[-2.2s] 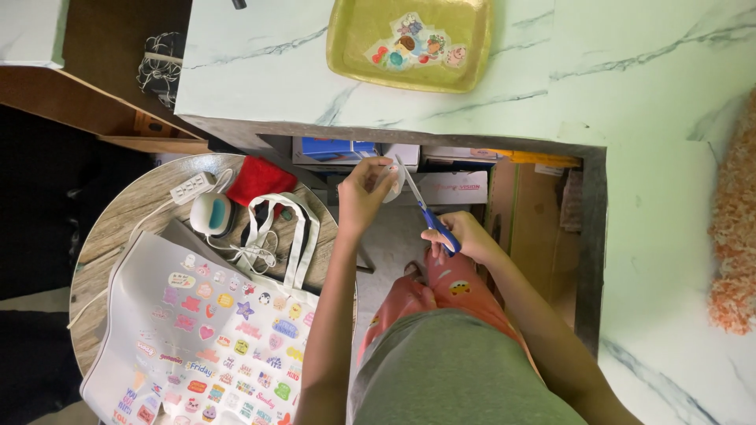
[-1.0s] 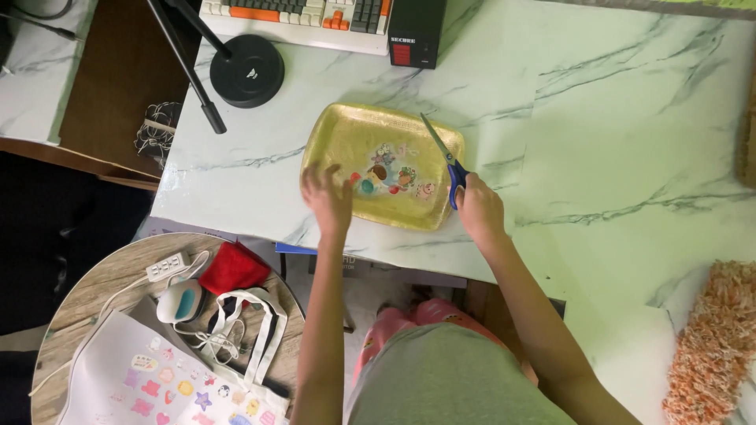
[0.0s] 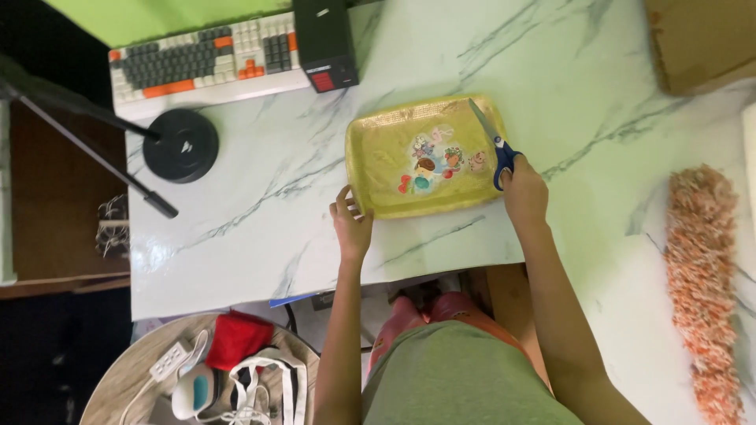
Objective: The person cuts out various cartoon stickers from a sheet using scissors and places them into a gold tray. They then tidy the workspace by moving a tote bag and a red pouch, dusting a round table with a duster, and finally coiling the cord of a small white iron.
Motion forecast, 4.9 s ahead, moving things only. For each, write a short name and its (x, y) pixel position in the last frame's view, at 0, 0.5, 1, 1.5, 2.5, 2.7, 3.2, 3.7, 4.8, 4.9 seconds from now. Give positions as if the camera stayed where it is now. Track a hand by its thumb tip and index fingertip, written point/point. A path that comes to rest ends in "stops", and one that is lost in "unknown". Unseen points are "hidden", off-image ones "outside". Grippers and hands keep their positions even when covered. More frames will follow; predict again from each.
blue-handled scissors: (499, 145) (568, 161) (582, 164) (579, 169) hidden hidden hidden hidden hidden hidden
gold tray: (426, 157) (495, 141) (486, 133) (489, 134) (508, 121) stops
translucent cartoon sticker sheet: outside outside outside outside outside outside (250, 419) (254, 407) (257, 400) (253, 398)
left hand: (369, 211)/(348, 186) (434, 192)/(416, 170) (479, 188)/(478, 167) (485, 191)/(487, 178) (247, 370)/(258, 376) outside outside outside outside outside
right hand: (505, 171)/(515, 168) (571, 186)/(586, 185) (583, 186)/(597, 191) (575, 193)/(589, 184) (260, 365)/(280, 353) (251, 405)/(232, 413) (246, 398)/(228, 381) (233, 387)/(221, 364) (219, 371)/(224, 363) (212, 367)/(212, 362)

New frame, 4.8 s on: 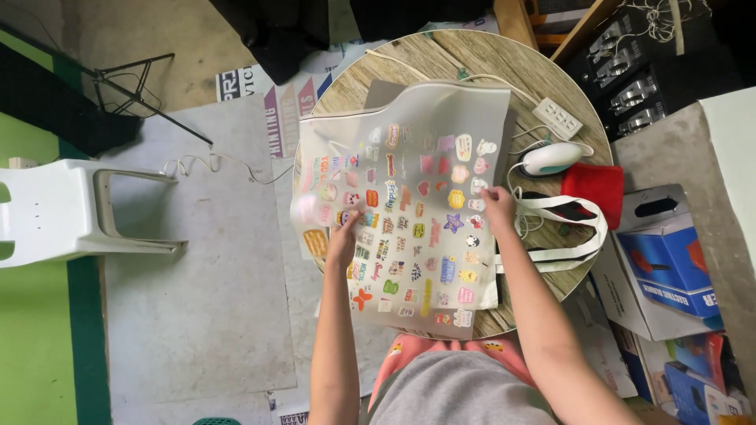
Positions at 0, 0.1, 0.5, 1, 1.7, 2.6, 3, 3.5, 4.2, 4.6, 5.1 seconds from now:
translucent cartoon sticker sheet: (408, 207) (412, 205) (422, 197) (383, 228) (575, 271) outside outside outside outside stops
left hand: (354, 213)/(355, 208) (348, 209)/(351, 206) (353, 211)/(352, 199) (403, 225)/(403, 211) (455, 253)/(454, 225) outside outside outside (630, 303)/(632, 285) (538, 287)/(538, 274) (573, 242)/(576, 229)
right hand: (481, 190)/(485, 192) (495, 187)/(497, 186) (517, 177)/(544, 152) (439, 223)/(434, 189) (636, 272)/(630, 258) outside outside outside (652, 328)/(677, 292) (592, 249)/(612, 241) (584, 225)/(586, 232)

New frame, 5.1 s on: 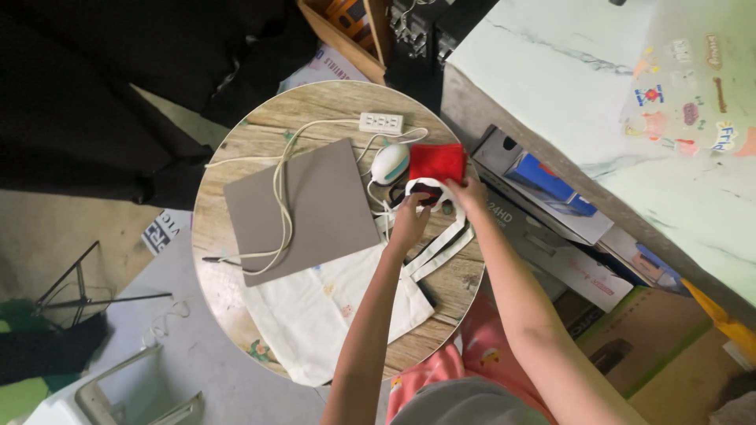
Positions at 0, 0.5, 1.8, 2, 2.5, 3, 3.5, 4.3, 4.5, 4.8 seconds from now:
red fabric pouch: (437, 163) (476, 122) (550, 66) stops
gray mat: (301, 211) (301, 211) (309, 206) (329, 203) (316, 231) (301, 256) (308, 266) (328, 248) stops
white tote bag: (334, 309) (334, 309) (334, 309) (334, 309) (334, 309) (363, 278) (380, 250) (358, 224) (357, 242) (412, 258)
left hand: (428, 208)/(425, 195) (459, 160)/(446, 140) (300, 274)/(286, 275) (294, 271)/(292, 269) (287, 264)/(294, 262) (258, 268)/(259, 267) (246, 291)/(246, 290) (318, 263)/(295, 252) (352, 267)/(344, 235) (427, 307)/(424, 276)
right hand: (447, 181)/(458, 183) (503, 131)/(513, 113) (372, 231)/(386, 204) (386, 217)/(399, 205) (348, 265)/(347, 247) (398, 275)/(422, 245) (390, 226)/(395, 212) (355, 244)/(370, 218) (360, 270)/(380, 237) (434, 317)/(468, 281)

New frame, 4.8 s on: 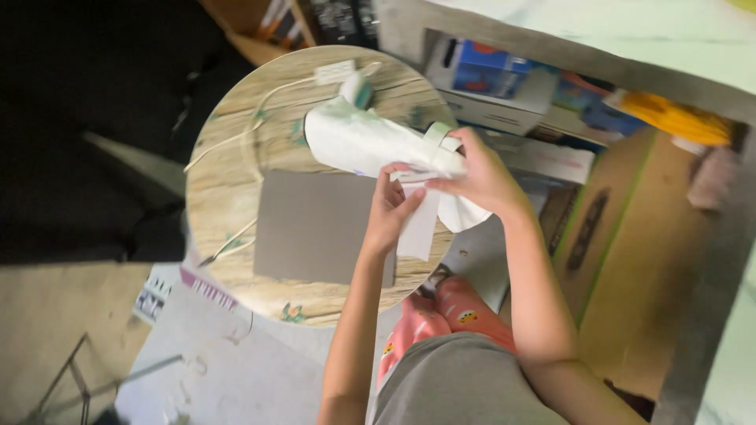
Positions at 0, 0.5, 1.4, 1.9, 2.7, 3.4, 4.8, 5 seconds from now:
gray mat: (321, 227) (321, 227) (321, 227) hidden hidden hidden (360, 200) (361, 205)
white tote bag: (390, 151) (635, 215) (738, 27) outside (589, 9) stops
orange fluffy duster: hidden outside outside outside outside outside (339, 192) (317, 231)
left hand: (423, 192)/(409, 167) (551, 252)/(548, 209) outside outside outside outside (312, 259)/(322, 263) (286, 266)/(297, 260)
right hand: (430, 188)/(446, 142) (662, 210)/(700, 197) outside outside outside outside (389, 229)/(391, 225) (380, 242)/(376, 238)

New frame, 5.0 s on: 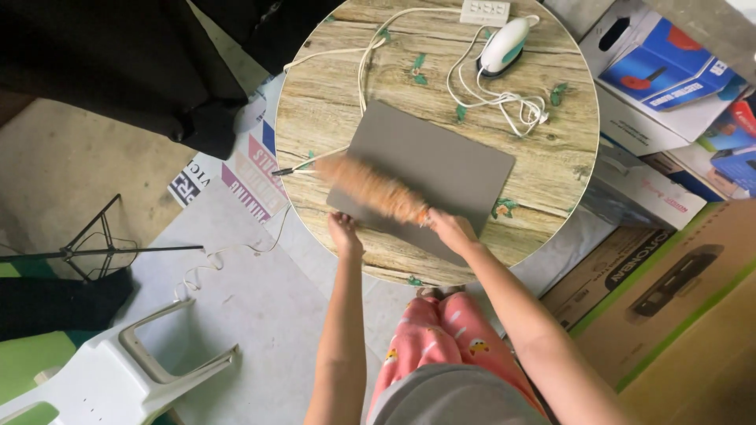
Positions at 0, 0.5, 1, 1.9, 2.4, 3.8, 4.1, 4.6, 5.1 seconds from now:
gray mat: (422, 179) (416, 182) (415, 181) (425, 173) (480, 79) (440, 180) (427, 179) (430, 160) (408, 149)
orange fluffy duster: (373, 190) (403, 176) (434, 198) (456, 203) (526, 165) (441, 191) (423, 219) (445, 241) (403, 269)
left hand: (327, 211)/(339, 210) (329, 196)/(319, 195) (332, 181)/(331, 187) (364, 173)/(365, 167) (432, 153)/(468, 119) (420, 237)/(423, 234) (412, 231)/(416, 227) (398, 166)/(387, 152) (379, 147)/(374, 127)
right hand: (432, 226)/(429, 221) (451, 224)/(446, 227) (458, 267)/(463, 257) (471, 270)/(476, 264) (509, 233)/(515, 226) (493, 238)/(494, 232) (487, 270)/(490, 261) (492, 294)/(493, 287) (456, 283)/(449, 268)

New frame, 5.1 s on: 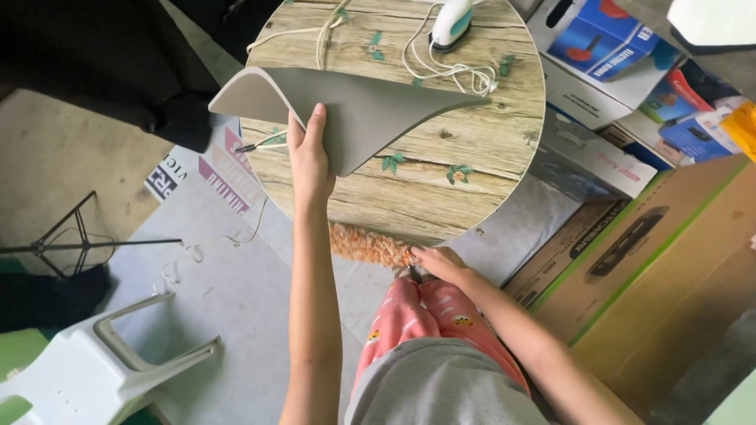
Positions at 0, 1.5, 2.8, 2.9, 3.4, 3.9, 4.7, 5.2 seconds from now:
gray mat: (348, 112) (404, 162) (432, 167) (432, 170) (429, 172) (430, 172) (440, 187) (440, 187)
orange fluffy duster: (369, 247) (555, 164) (476, 145) (474, 147) (455, 143) (439, 120) (341, 127) (330, 89)
white extension cord with power strip: (325, 35) (325, 35) (325, 35) (325, 35) (325, 35) (325, 35) outside outside
left hand: (317, 109)/(314, 91) (416, 208)/(411, 195) (457, 218)/(459, 225) (461, 219)/(463, 225) (379, 223)/(374, 226) (373, 224)/(379, 235) (302, 122)/(307, 118) (288, 90)/(291, 86)
right hand: (421, 258)/(413, 244) (531, 214)/(537, 209) (488, 204)/(492, 204) (482, 207)/(489, 208) (495, 202)/(495, 189) (471, 181)/(475, 170) (371, 183)/(373, 170) (374, 139)/(366, 131)

